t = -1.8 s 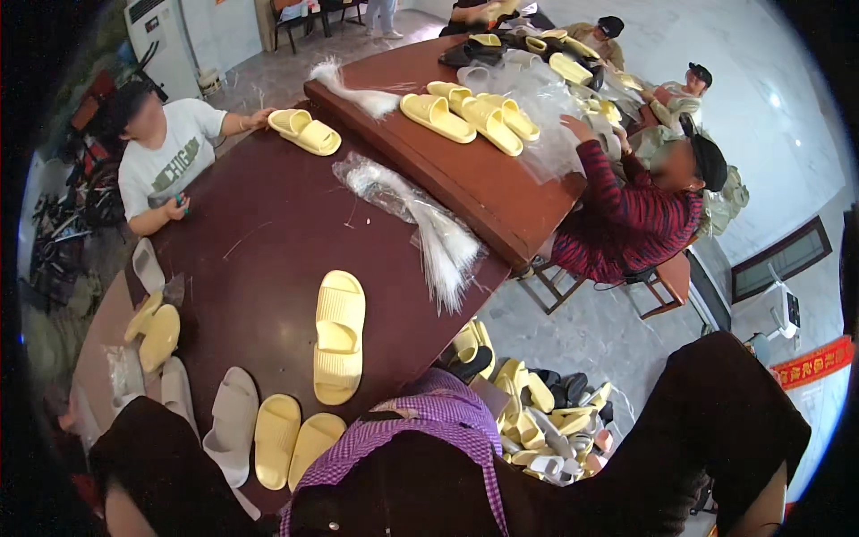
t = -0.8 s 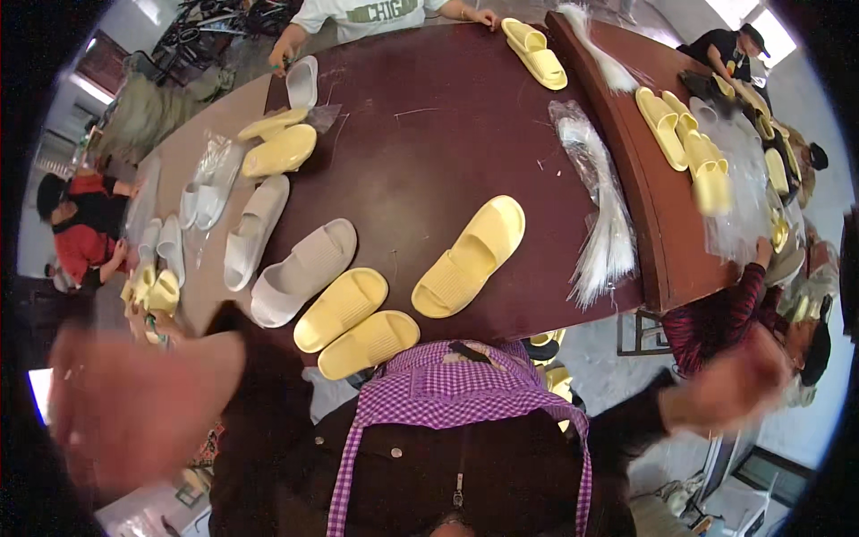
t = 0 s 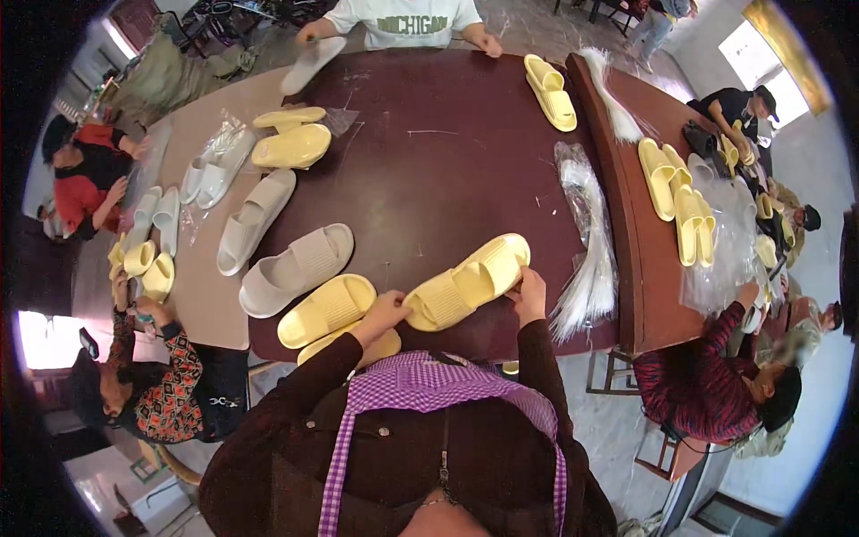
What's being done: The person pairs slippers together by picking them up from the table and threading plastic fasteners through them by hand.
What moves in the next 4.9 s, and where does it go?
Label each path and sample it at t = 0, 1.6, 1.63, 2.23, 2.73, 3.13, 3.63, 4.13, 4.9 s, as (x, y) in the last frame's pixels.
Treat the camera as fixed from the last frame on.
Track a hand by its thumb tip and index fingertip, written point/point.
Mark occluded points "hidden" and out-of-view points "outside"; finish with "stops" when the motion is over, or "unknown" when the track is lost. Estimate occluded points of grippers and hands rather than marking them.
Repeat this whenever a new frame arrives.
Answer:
yellow slipper: (450, 294) (437, 271) stops
yellow slipper: (493, 266) (488, 289) stops
thin plastic fastener: hidden hidden hidden hidden (567, 273) (538, 305) (534, 306) (545, 297) (514, 278)
left hand: (409, 306)/(405, 302) (413, 219)/(412, 205) (418, 223)/(414, 207) (409, 292)/(408, 281) (420, 286)/(420, 276) (456, 301)/(458, 295) (528, 301)/(540, 294) (539, 296)/(543, 294) (510, 301)/(511, 304)
right hand: (522, 266)/(513, 267) (539, 267)/(541, 260) (532, 258)/(537, 250) (565, 270)/(569, 277) (551, 283)/(552, 289) (521, 322)/(525, 326) (525, 318)/(525, 322) (545, 313)/(544, 319) (572, 216)/(586, 218)

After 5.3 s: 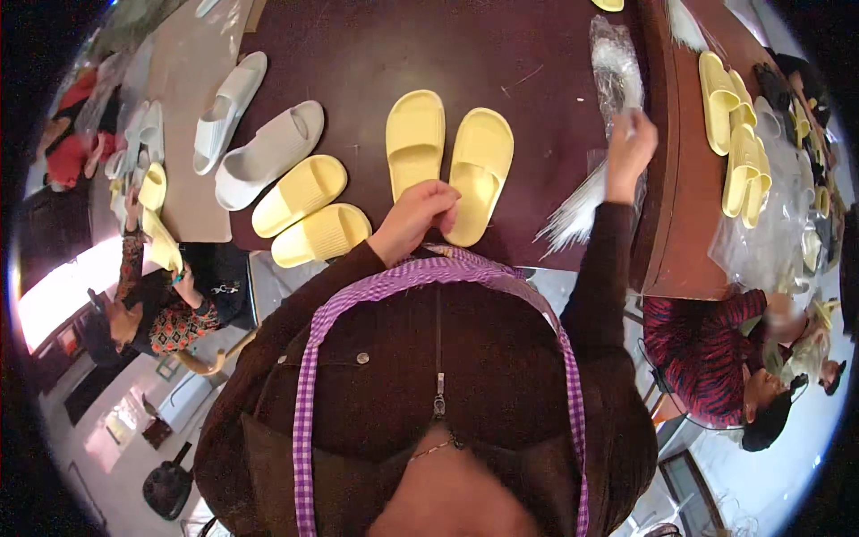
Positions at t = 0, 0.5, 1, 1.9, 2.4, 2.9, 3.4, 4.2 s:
yellow slipper: (416, 148) (416, 148) (416, 148) (416, 148) (416, 148) (414, 150) (410, 150) (386, 185)
yellow slipper: (478, 175) (478, 175) (478, 175) (478, 175) (478, 175) (478, 175) (478, 175) (451, 185)
thin plastic fastener: (496, 187) (470, 211) (482, 264) (466, 201) (524, 133) (524, 100) (491, 102) (422, 113)
left hand: (454, 196)/(457, 200) (458, 190)/(469, 185) (448, 257)/(458, 254) (446, 214)/(441, 208) (437, 188)/(438, 184) (428, 178)/(435, 169) (429, 174)/(435, 161) (400, 125)/(407, 112)
right hand: (617, 115)/(631, 110) (480, 220)/(479, 212) (541, 253)/(538, 245) (492, 187)/(489, 188) (530, 163)/(534, 165) (519, 119)/(525, 120) (439, 106)/(444, 104) (429, 120)/(426, 117)

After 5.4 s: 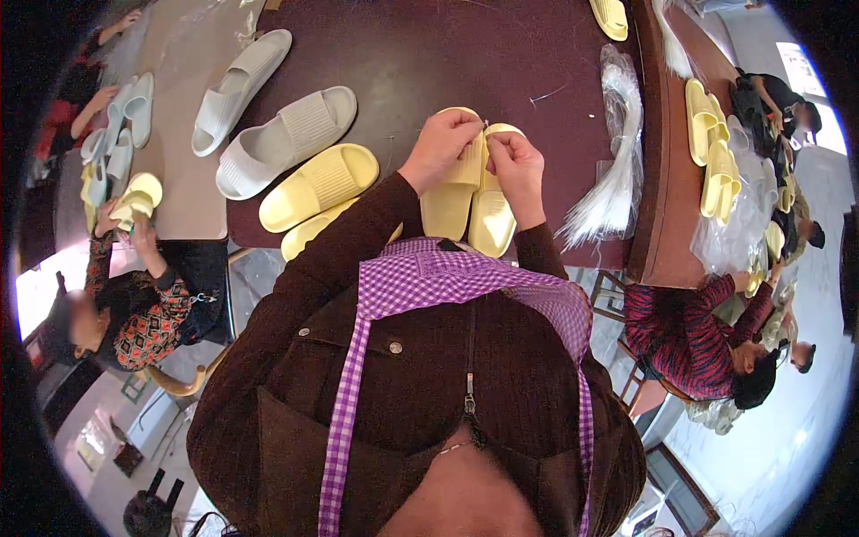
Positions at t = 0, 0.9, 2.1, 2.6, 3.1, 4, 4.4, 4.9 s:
yellow slipper: (451, 184) (451, 186) (416, 190) (436, 177) (681, 142) (693, 157) stops
yellow slipper: (494, 192) (493, 195) (467, 194) (490, 183) (717, 154) (718, 186) stops
gray slipper: (266, 154) (266, 154) (266, 154) (266, 154) (261, 159) (406, 135) (399, 134) (440, 155)
gray slipper: (317, 118) (317, 118) (317, 118) (317, 118) (317, 118) (489, 153) (522, 187) (493, 167)
left hand: (479, 126)/(482, 130) (477, 128)/(480, 127) (429, 127)/(426, 108) (222, 172)/(203, 172) (242, 198)/(231, 186) (350, 130)/(355, 115) (332, 117)/(337, 99) (419, 89)/(421, 68)
right hand: (491, 141)/(487, 140) (491, 140)/(487, 141) (496, 143)/(496, 137) (463, 184)/(479, 188) (702, 176)/(696, 179) (523, 183)/(516, 181) (564, 217)/(555, 215) (612, 172)/(614, 165)

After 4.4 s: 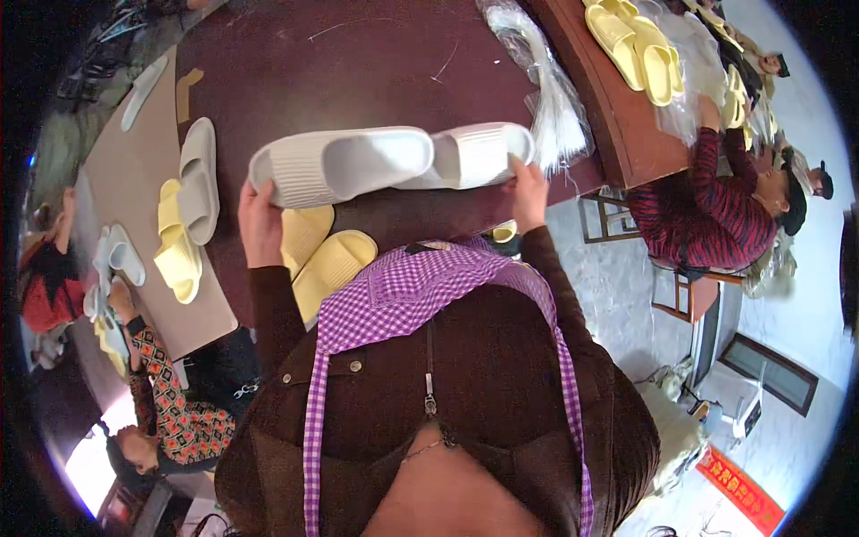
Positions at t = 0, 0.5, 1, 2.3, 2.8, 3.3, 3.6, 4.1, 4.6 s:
gray slipper: (338, 165) (381, 164) (362, 160) stops
gray slipper: (470, 154) (432, 151) stops
bag of white plastic fasteners: (546, 78) (546, 78) (546, 78) (546, 78) (531, 83) (525, 84) stops
thin plastic fastener: hidden hidden (521, 173) (503, 175) (495, 144) (472, 141) (455, 140) (425, 138) (536, 84)
left hand: (273, 180)/(271, 163) (330, 120)/(323, 102) (358, 174)/(355, 157) (495, 167)/(500, 164) (495, 156)/(495, 156) (441, 177)/(444, 179) (377, 168)/(383, 167) (417, 156)/(424, 159) (404, 204)/(400, 197)
right hand: (517, 161)/(510, 163) (534, 97)/(534, 90) (526, 164)/(531, 167) (509, 183)/(506, 189) (526, 92)/(557, 86) (525, 95)/(542, 82) (527, 86)/(541, 76) (425, 128)/(418, 128) (533, 102)/(526, 107)

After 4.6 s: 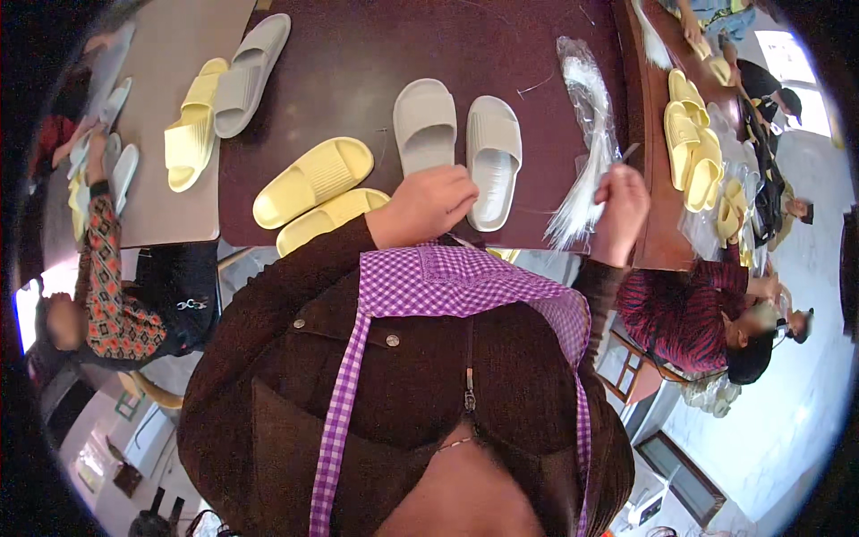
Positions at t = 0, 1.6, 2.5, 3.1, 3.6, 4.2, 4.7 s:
gray slipper: (425, 133) (425, 136) (426, 143) (431, 137) (431, 156) (430, 167) (433, 165)
left hand: (470, 200)/(469, 191) (441, 158)/(442, 148) (439, 152)/(442, 144) (437, 146)/(441, 131) (437, 103)/(439, 93) (447, 109)/(444, 106) (451, 102)/(450, 106)
right hand: (615, 168)/(606, 168) (511, 104)/(513, 109) (427, 95)/(429, 92) (448, 89)/(449, 87) (452, 100)/(450, 98) (458, 105)/(456, 102) (465, 107)/(464, 107)

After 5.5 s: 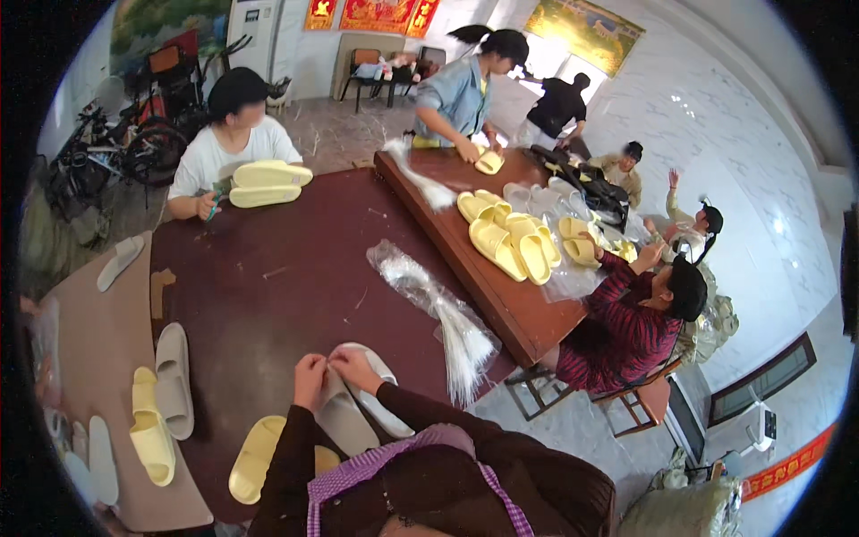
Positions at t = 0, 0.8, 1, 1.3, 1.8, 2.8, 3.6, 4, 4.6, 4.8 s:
gray slipper: (341, 411) (325, 411) (324, 411) (321, 409) (321, 410) (322, 409) (337, 403) (327, 394) stops
left hand: (322, 360)/(325, 362) (328, 357)/(331, 356) (329, 356)/(332, 356) (331, 358)/(333, 356) (329, 356)/(332, 356) (331, 358)/(334, 360) (327, 360)/(327, 366) (306, 330)/(292, 301) (216, 404)/(182, 172) (214, 332)/(232, 52)
right hand: (333, 363)/(331, 361) (336, 362)/(337, 361) (336, 361)/(337, 360) (336, 360)/(336, 360) (337, 357)/(336, 356) (338, 358)/(337, 357) (333, 355)/(333, 352) (366, 387)/(365, 385) (399, 361)/(395, 355) (725, 335)/(654, 400)

